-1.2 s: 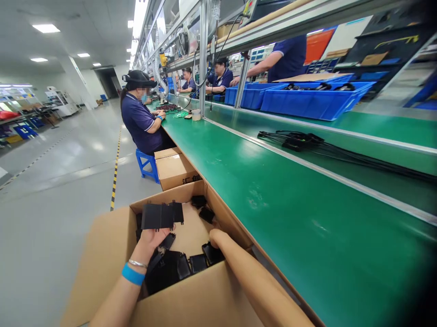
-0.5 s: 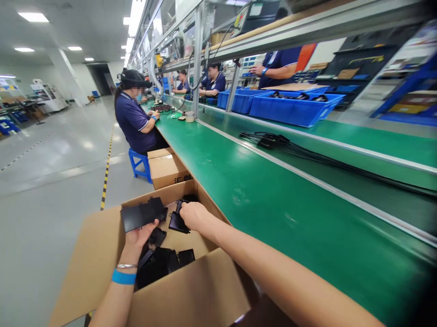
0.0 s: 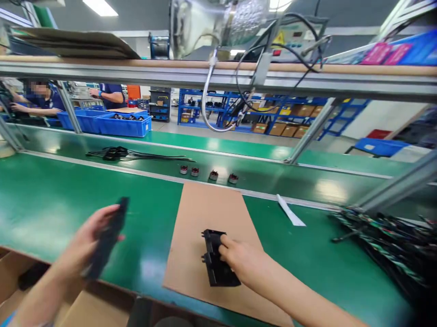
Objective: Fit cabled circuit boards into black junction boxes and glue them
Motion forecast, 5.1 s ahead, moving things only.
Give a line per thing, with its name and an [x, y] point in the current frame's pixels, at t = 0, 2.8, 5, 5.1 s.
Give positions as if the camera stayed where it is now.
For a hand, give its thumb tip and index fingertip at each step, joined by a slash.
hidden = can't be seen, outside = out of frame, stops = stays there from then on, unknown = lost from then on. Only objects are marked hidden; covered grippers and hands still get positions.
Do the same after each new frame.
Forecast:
black junction box: [217, 245] [218, 202] stops
black junction box: [223, 271] [221, 215] stops
black junction box: [108, 240] hidden [233, 275] [233, 275]
round green circuit board with cables: hidden [359, 263] [248, 256] [255, 281]
right hand: [234, 257]/[225, 261] [387, 289]/[398, 272] [377, 180]/[405, 193] [408, 228]/[423, 225]

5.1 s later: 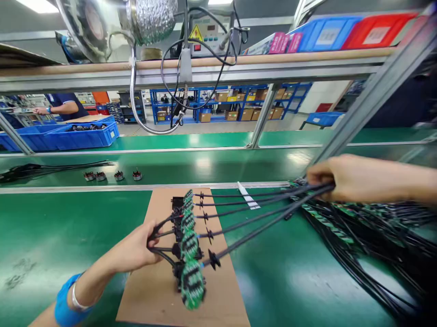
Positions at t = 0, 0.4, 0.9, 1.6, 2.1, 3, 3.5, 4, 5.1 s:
round green circuit board with cables: [188, 198] [196, 211] [178, 199] stops
round green circuit board with cables: [188, 211] [198, 234] [196, 238] [196, 238] [196, 227] [181, 209] stops
round green circuit board with cables: [188, 223] [198, 250] [194, 247] [194, 247] [194, 247] [196, 249] [186, 225] [183, 225] [179, 221]
round green circuit board with cables: [190, 245] [199, 269] [197, 265] [195, 260] stops
left hand: [157, 259]/[162, 239] [162, 268]/[168, 248] [156, 202]/[156, 207] [158, 208]/[158, 208] [172, 242]/[171, 244] [175, 254]/[177, 253] [165, 232]/[165, 237] [163, 229]/[162, 235] [169, 230]/[169, 231]
right hand: [315, 199]/[322, 195] [194, 215]/[194, 219] [194, 200]/[195, 202] [198, 202]/[197, 203] [193, 229]/[193, 224] [196, 256]/[199, 246] [203, 226]/[201, 231] [202, 226]/[196, 228] [199, 224]/[194, 223]

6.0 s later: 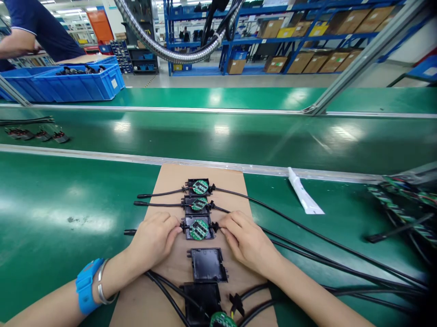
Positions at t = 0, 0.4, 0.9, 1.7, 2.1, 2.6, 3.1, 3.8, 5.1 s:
round green circuit board with cables: [223, 321] outside [215, 293] [205, 264] stops
round green circuit board with cables: hidden outside outside outside [203, 308] stops
white glue tube: [304, 193] [304, 193] [304, 193] [304, 193] [304, 193] [304, 193] [258, 194] [219, 204] [209, 210]
left hand: [177, 227]/[176, 231] [188, 310]/[187, 296] [177, 273]/[177, 280] [161, 307]/[175, 315] [140, 298]/[151, 292] [145, 298]/[150, 273] [237, 250]/[237, 240] [223, 232]/[223, 236] [232, 234]/[221, 218]
right hand: [226, 228]/[219, 229] outside/[229, 316] [237, 308]/[230, 277] outside [239, 300]/[237, 310] [274, 234]/[273, 239] [261, 188]/[251, 199] [224, 231]/[213, 240] [221, 225]/[224, 226]

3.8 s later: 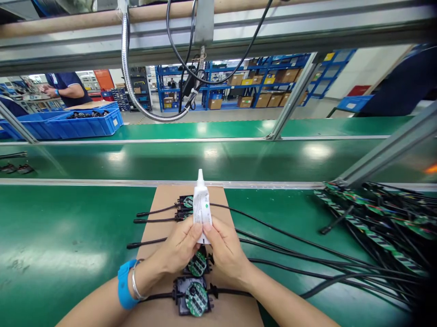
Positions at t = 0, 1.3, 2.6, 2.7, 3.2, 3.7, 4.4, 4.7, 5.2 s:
white glue tube: [201, 208] [195, 214] [197, 213] [195, 215] [197, 216] [200, 203] [190, 188] [190, 189] [194, 191]
left hand: [203, 224]/[206, 233] [208, 224]/[204, 219] [204, 222]/[204, 221] [206, 223]/[203, 222] [207, 225]/[208, 227] [209, 228]/[213, 230] [191, 229]/[194, 217] [189, 233]/[194, 222] [189, 237]/[196, 226]
right hand: [204, 223]/[199, 235] [203, 223]/[205, 223] [204, 227]/[209, 228] [204, 224]/[208, 223] [203, 223]/[208, 210] [201, 206]/[197, 209] [184, 189]/[189, 193] [183, 190]/[191, 193] [187, 192]/[196, 195]

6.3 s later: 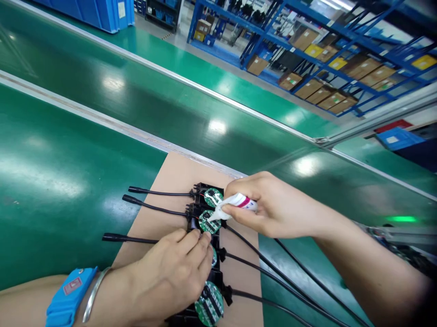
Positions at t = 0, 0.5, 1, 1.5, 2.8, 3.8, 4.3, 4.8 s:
white glue tube: [234, 205] [228, 211] [235, 217] [238, 218] [236, 247] [229, 259] [243, 262] [236, 248]
left hand: [203, 273]/[213, 249] [205, 274]/[213, 249] [205, 270]/[213, 249] [205, 269]/[214, 249] outside/[211, 302] [184, 321]/[201, 291] [180, 321]/[201, 291] [179, 319]/[202, 289]
right hand: [226, 207]/[235, 216] [223, 213]/[236, 220] [229, 218]/[245, 228] [234, 219]/[247, 229] [231, 252]/[225, 254] [228, 259]/[215, 255] [238, 260]/[226, 259] [228, 244]/[221, 243]

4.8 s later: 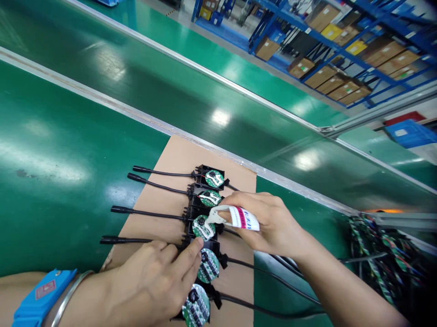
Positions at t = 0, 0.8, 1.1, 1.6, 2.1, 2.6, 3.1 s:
white glue tube: [234, 217] [230, 275] [245, 293] [256, 289] [275, 313] outside outside
left hand: [181, 276]/[201, 255] [186, 325]/[203, 302] outside/[203, 303] [183, 323]/[203, 303] outside outside outside
right hand: [228, 215]/[221, 213] [224, 270]/[213, 262] [243, 286]/[227, 278] [240, 287]/[233, 273] [256, 300]/[244, 285] [220, 326]/[202, 319] outside

